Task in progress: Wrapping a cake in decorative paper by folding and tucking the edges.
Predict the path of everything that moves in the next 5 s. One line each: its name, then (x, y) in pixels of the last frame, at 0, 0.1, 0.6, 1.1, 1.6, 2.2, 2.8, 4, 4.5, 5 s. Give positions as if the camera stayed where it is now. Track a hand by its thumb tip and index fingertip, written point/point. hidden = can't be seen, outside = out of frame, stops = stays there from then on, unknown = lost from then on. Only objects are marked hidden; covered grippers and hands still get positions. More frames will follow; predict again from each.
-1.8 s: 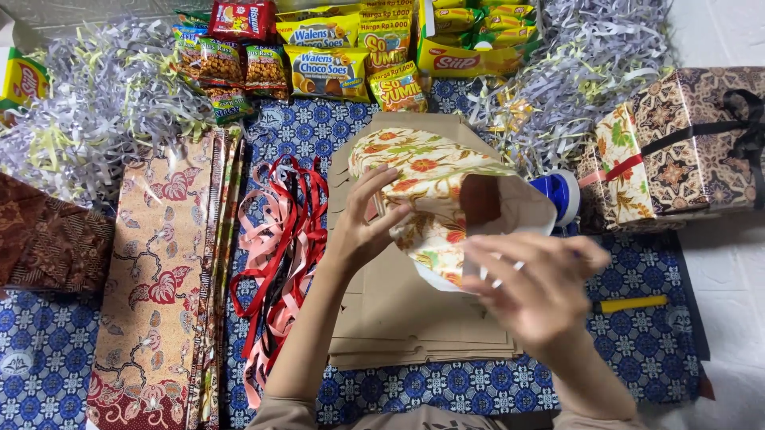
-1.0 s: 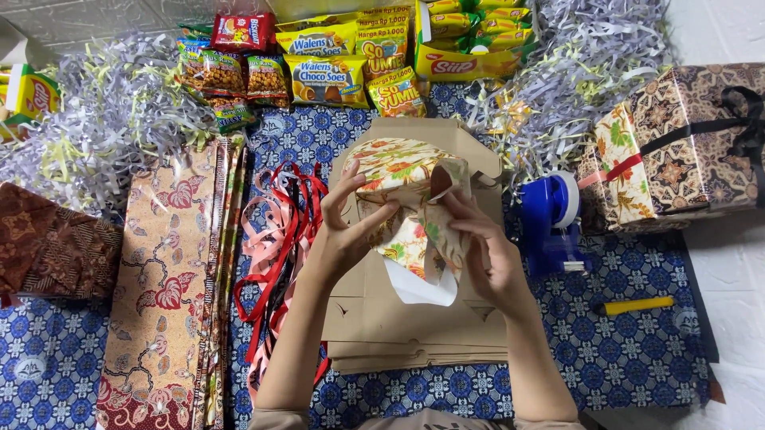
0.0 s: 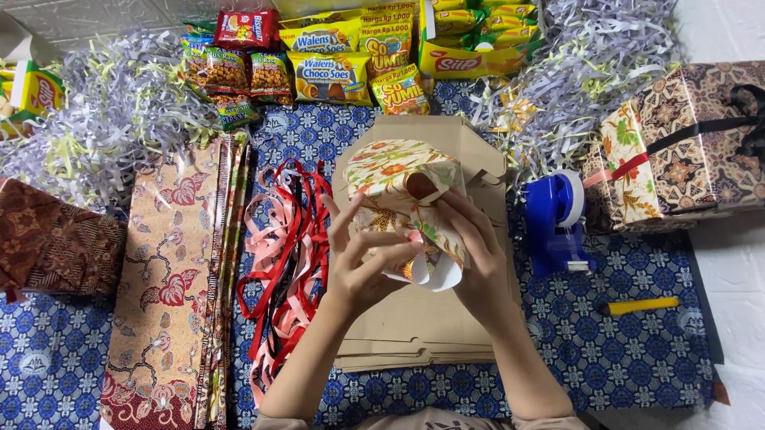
cake in floral wrapping paper: (404, 201) (403, 201) (401, 199) (397, 200) (394, 198) (395, 221) (395, 213) (389, 203) (388, 197) (390, 186)
left hand: (424, 274)/(418, 249) (435, 279)/(424, 253) (450, 276)/(453, 271) (434, 270)/(443, 269) (411, 275)/(393, 252) (403, 299)/(399, 302) (426, 306)/(416, 271) (409, 279)/(417, 267) (412, 281)/(414, 265) (394, 254)/(403, 247)
right hand: (423, 244)/(439, 207) (424, 242)/(440, 206) (426, 235)/(438, 203) (432, 250)/(436, 219) (449, 242)/(442, 239) (446, 268)/(453, 283) (463, 284)/(461, 277) (420, 299)/(408, 261) (416, 296)/(405, 260) (442, 266)/(453, 261)

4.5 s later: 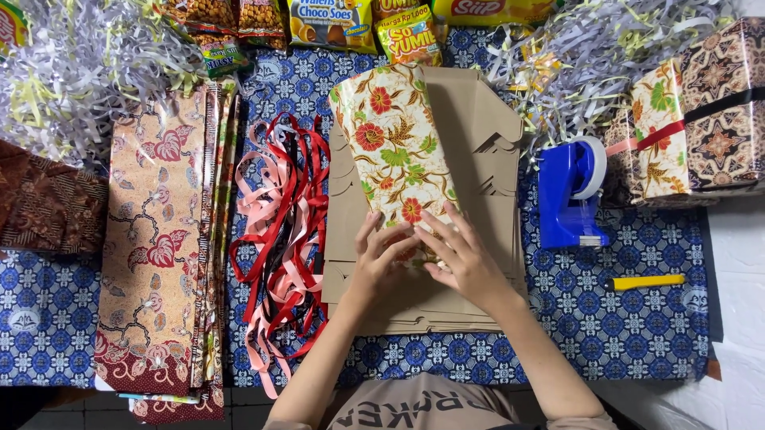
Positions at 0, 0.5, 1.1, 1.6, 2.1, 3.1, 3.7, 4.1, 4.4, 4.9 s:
cake in floral wrapping paper: (394, 161) (397, 148) (397, 145) (399, 140) (397, 140) (399, 138) (408, 165) (404, 162) (418, 200) (418, 230)
left hand: (416, 253)/(419, 236) (398, 223)/(408, 217) (396, 224)/(407, 215) (402, 227)/(407, 211) (396, 238)/(379, 192) (387, 213)/(360, 153) (387, 233)/(358, 172) (381, 212)/(322, 128) (403, 255)/(363, 164) (413, 285)/(386, 187)
right hand: (419, 268)/(411, 231) (449, 238)/(460, 233) (425, 240)/(453, 220) (427, 235)/(436, 217) (432, 219)/(403, 207) (440, 229)/(471, 171) (432, 226)/(457, 182) (453, 221)/(452, 190) (626, 212)/(608, 217) (483, 257)/(458, 271)

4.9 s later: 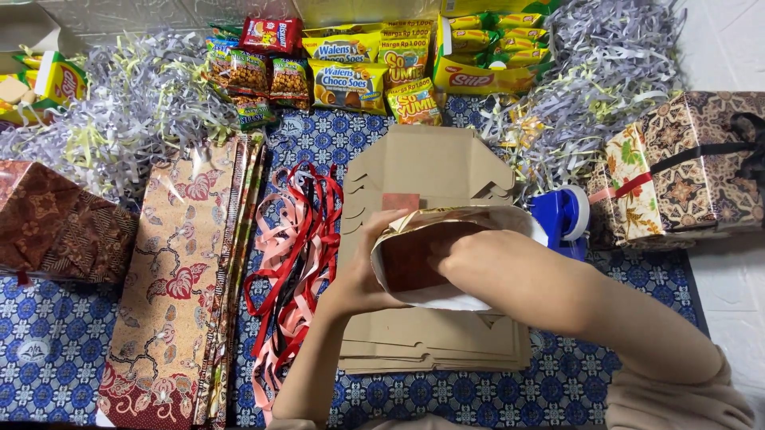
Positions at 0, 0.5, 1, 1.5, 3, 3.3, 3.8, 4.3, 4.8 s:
cake in floral wrapping paper: (428, 253) (432, 255) (442, 264) (443, 252) (440, 222) (443, 216) (441, 215) (445, 210) (445, 209)
left hand: (423, 301)/(402, 214) (423, 299)/(392, 214) (422, 267)/(406, 219) (422, 272)/(404, 210) (422, 247)/(374, 215) (426, 245)/(417, 220) (428, 253)/(435, 224) (436, 275)/(434, 242) (444, 273)/(442, 248)
right hand: (484, 278)/(463, 291) (432, 221)/(420, 213) (416, 228)/(403, 230) (413, 200)/(407, 215) (510, 268)/(499, 226) (494, 256)/(502, 220) (473, 279)/(472, 238) (448, 266)/(464, 234) (453, 256)/(459, 235)

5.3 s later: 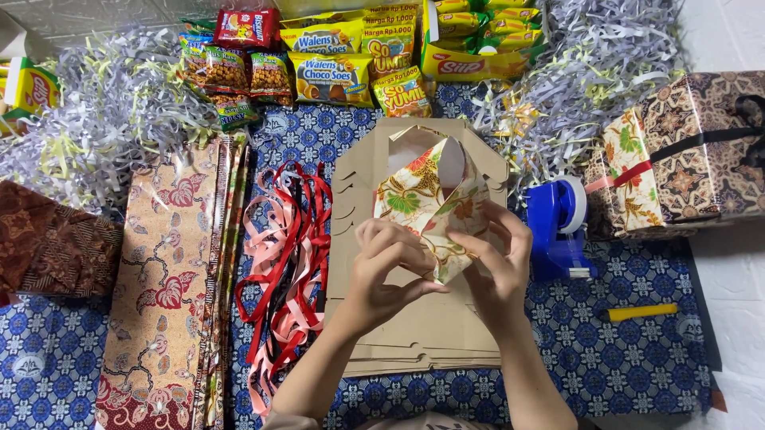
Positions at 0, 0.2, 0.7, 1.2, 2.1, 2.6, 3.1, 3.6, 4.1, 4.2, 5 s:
cake in floral wrapping paper: (429, 213) (429, 213) (429, 215) (429, 215) (425, 210) (427, 206) (427, 205) (427, 206) (429, 202) (430, 202) (435, 194)
left hand: (450, 288)/(430, 269) (450, 298)/(431, 272) (441, 288)/(422, 284) (444, 294)/(435, 286) (435, 273)/(412, 280) (347, 256)/(355, 203) (417, 271)/(408, 231) (419, 267)/(419, 258) (419, 266)/(413, 256) (421, 272)/(417, 255) (436, 282)/(415, 256)
right hand: (453, 249)/(448, 238) (455, 246)/(448, 237) (451, 247)/(449, 240) (451, 249)/(451, 244) (441, 253)/(435, 240) (437, 258)/(445, 230) (450, 261)/(448, 234) (448, 258)/(440, 247) (442, 263)/(433, 251) (447, 266)/(435, 252) (444, 259)/(434, 248)

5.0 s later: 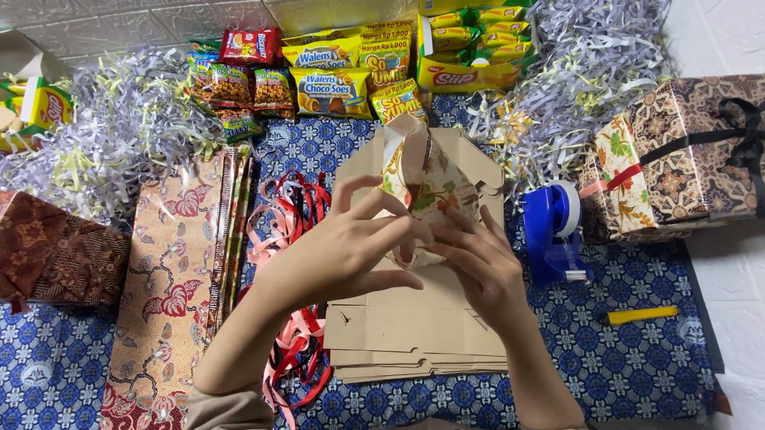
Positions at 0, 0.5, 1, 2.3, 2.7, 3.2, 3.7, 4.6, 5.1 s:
cake in floral wrapping paper: (427, 197) (420, 195) (422, 192) (417, 197) (417, 200) (419, 203) (418, 210) (416, 215) (409, 216)
left hand: (428, 280)/(408, 255) (432, 264)/(423, 247) (406, 235)/(406, 234) (407, 249)/(406, 229) (404, 232)/(399, 235) (401, 236)/(399, 240) (326, 208)/(368, 200) (396, 186)/(405, 163) (368, 164)/(403, 165)
right hand: (437, 260)/(428, 249) (438, 253)/(429, 247) (439, 253)/(434, 250) (432, 252)/(430, 239) (431, 237)/(437, 228) (472, 218)/(456, 200) (435, 195)/(443, 163) (433, 206)/(453, 165) (411, 199)/(428, 201)

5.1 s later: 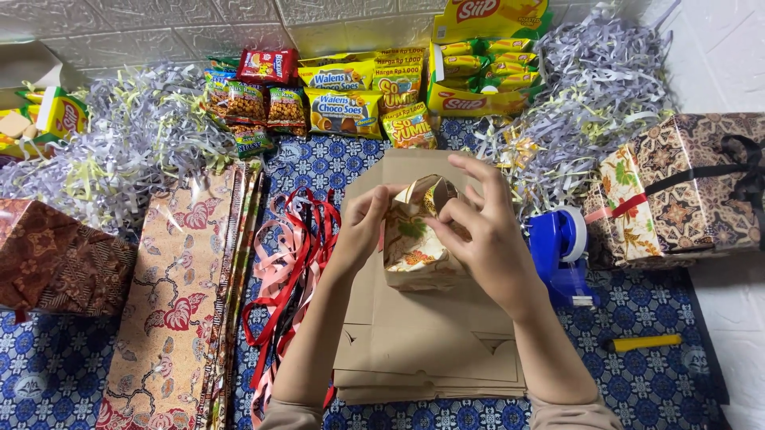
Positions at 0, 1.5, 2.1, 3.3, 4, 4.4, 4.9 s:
cake in floral wrapping paper: (426, 236) (444, 242) (439, 240) (439, 247) (436, 250) (440, 252) (444, 255)
left hand: (387, 185)/(420, 187) (426, 228)/(422, 213) (433, 289)/(449, 255) (395, 299)/(374, 229) (424, 204)/(427, 189) (430, 202)/(432, 192) (444, 206)/(446, 190)
right hand: (429, 221)/(447, 223) (489, 230)/(474, 243) (469, 235)/(456, 202) (466, 202)/(457, 186) (460, 210)/(453, 193) (454, 218)/(452, 195) (449, 212)/(452, 203)

